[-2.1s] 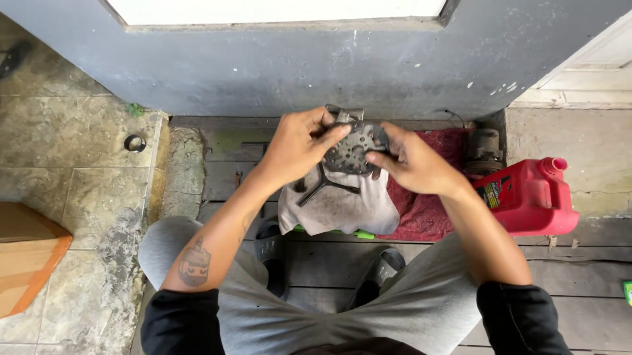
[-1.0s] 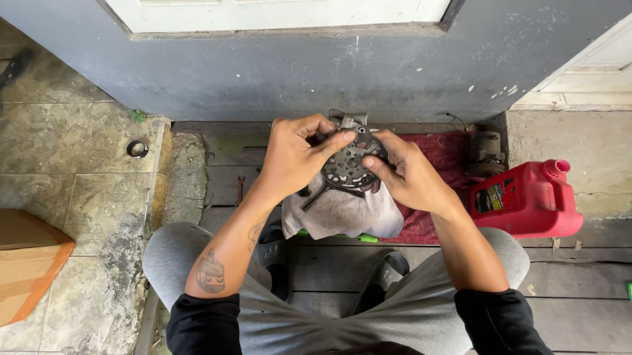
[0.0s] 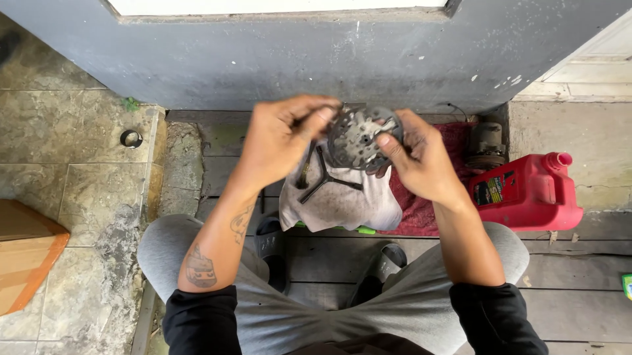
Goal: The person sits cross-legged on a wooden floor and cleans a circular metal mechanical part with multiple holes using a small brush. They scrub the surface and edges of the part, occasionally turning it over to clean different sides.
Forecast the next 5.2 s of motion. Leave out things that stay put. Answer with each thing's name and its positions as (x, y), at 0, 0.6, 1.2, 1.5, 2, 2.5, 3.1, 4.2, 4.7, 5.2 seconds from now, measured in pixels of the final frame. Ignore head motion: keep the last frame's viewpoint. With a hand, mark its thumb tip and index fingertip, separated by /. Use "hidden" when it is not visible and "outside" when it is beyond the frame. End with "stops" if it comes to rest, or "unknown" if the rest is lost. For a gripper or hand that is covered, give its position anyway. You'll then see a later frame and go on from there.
round perforated metal plate: (367, 137) (383, 125) (374, 125) (365, 133) (371, 128) (375, 118) (377, 112) (380, 111) (379, 112) (361, 134)
left hand: (326, 113)/(338, 104) (317, 104)/(328, 97) (341, 121)/(339, 92) (337, 126)/(345, 107) (340, 120)/(349, 101) (343, 111)/(344, 102) (323, 205)/(328, 193) (326, 210)/(325, 215) (348, 178)/(357, 173) (347, 130)/(344, 126)
right hand: (375, 135)/(370, 122) (395, 120)/(391, 110) (384, 126)/(382, 109) (376, 134)/(372, 117) (383, 128)/(378, 111) (385, 119)/(385, 103) (385, 115)/(388, 96) (389, 115)/(391, 95) (388, 115)/(389, 100) (370, 133)/(368, 118)

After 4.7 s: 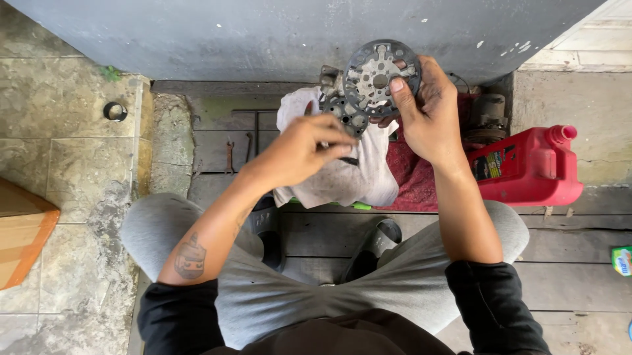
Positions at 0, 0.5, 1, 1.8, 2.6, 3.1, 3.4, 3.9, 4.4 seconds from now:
round perforated metal plate: (382, 79) (362, 104) (367, 104) (365, 112) (354, 118) (351, 118) (355, 115) (375, 96) (382, 87)
left hand: (346, 153)/(356, 147) (347, 99)/(344, 95) (349, 102)/(349, 97) (357, 107)/(344, 97) (356, 99)/(355, 89) (345, 95)/(353, 86) (349, 94)/(357, 82) (324, 79)/(321, 56) (350, 92)/(348, 77)
right hand: (392, 83)/(394, 66) (372, 103)/(370, 87) (378, 105)/(377, 86) (377, 115)/(377, 93) (366, 124)/(364, 102) (364, 124)/(361, 102) (367, 117)/(364, 98) (386, 103)/(388, 83) (387, 97)/(395, 79)

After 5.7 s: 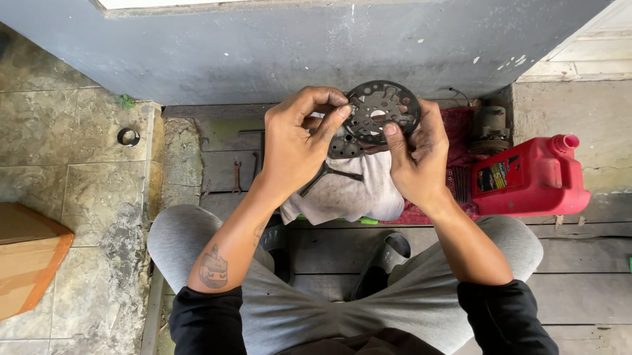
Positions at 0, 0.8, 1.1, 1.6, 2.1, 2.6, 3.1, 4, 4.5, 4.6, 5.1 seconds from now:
round perforated metal plate: (381, 112) (372, 117) (379, 117) (387, 103) (385, 104) (373, 119) (376, 116) (371, 121) stops
left hand: (346, 106)/(343, 102) (342, 106)/(339, 102) (346, 107)/(344, 101) (348, 111)/(341, 99) (346, 109)/(340, 98) (351, 118)/(354, 115) (356, 124)/(358, 122) (354, 121)/(358, 120) (358, 123)/(361, 122) (355, 120)/(359, 119) (357, 127)/(364, 126)
right hand: (386, 121)/(396, 102) (380, 128)/(387, 109) (381, 125)/(391, 104) (391, 111)/(398, 99) (382, 120)/(398, 91) (372, 130)/(383, 97) (374, 127)/(387, 97) (373, 130)/(384, 99) (373, 132)/(382, 100) (373, 131)/(383, 100) (378, 134)/(384, 100)

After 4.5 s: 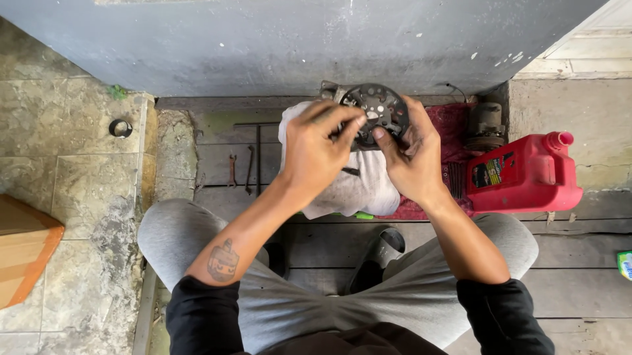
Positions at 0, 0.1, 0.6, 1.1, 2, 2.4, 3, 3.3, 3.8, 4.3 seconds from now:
round perforated metal plate: (372, 117) (372, 120) (376, 119) (376, 114) (385, 106) (382, 109) (377, 109) (373, 107) (370, 112) (365, 112)
left hand: (360, 119)/(363, 117) (356, 115)/(360, 114) (358, 122)/(365, 121) (362, 115)/(364, 113) (352, 113)/(354, 103) (351, 111)/(352, 108) (345, 107)/(348, 107) (343, 107)/(346, 106) (343, 112)/(344, 110) (338, 108)/(339, 106)
right hand: (374, 127)/(384, 96) (374, 127)/(385, 95) (378, 130)/(386, 95) (378, 130)/(384, 93) (382, 118)/(394, 93) (405, 112)/(391, 98) (410, 112)/(395, 89) (407, 109)/(409, 90) (392, 113)/(395, 96) (385, 116)/(390, 97)

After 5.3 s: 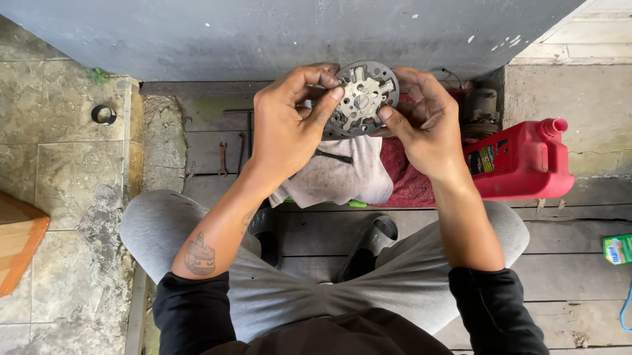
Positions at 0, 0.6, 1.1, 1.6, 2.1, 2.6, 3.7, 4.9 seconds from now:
round perforated metal plate: (362, 96) (360, 93) (366, 90) (367, 89) (358, 96) (352, 106) (353, 104) (375, 79)
left hand: (335, 92)/(333, 87) (349, 108)/(345, 107) (357, 110)/(351, 107) (356, 104)/(350, 96) (348, 90)/(341, 85) (367, 96)/(356, 100) (370, 100)/(361, 103) (358, 98)/(347, 101)
right hand: (380, 111)/(391, 72) (375, 115)/(393, 76) (381, 112)/(402, 77) (380, 113)/(401, 80) (372, 116)/(391, 83) (370, 123)/(384, 84) (371, 125)/(383, 86) (396, 100)/(415, 67)

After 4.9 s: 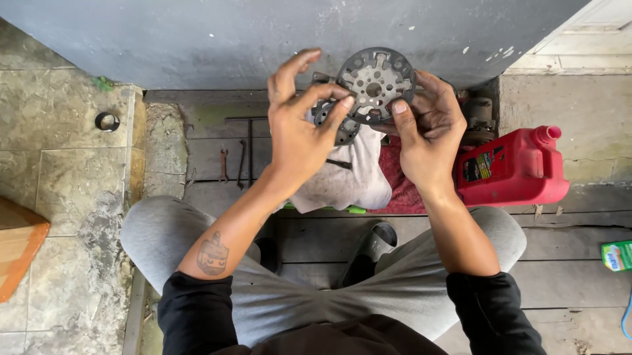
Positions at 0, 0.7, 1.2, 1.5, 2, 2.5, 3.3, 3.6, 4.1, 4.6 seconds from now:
round perforated metal plate: (375, 86) (370, 96) (362, 102) (364, 105) (361, 107) (368, 101) (368, 103) (370, 102) (370, 101) (378, 90)
left hand: (359, 103)/(348, 107) (344, 92)/(338, 89) (344, 96)/(338, 92) (347, 102)/(342, 95) (347, 100)/(345, 95) (337, 88)/(332, 81) (347, 93)/(340, 87) (355, 95)/(352, 84) (352, 101)/(355, 84) (359, 103)/(358, 95)
right hand: (395, 106)/(414, 74) (393, 112)/(409, 83) (383, 123)/(397, 90) (383, 123)/(396, 90) (382, 123)/(394, 90) (389, 114)/(401, 84) (387, 118)/(401, 86) (392, 116)/(405, 84) (391, 120)/(407, 86) (405, 105)/(419, 82)

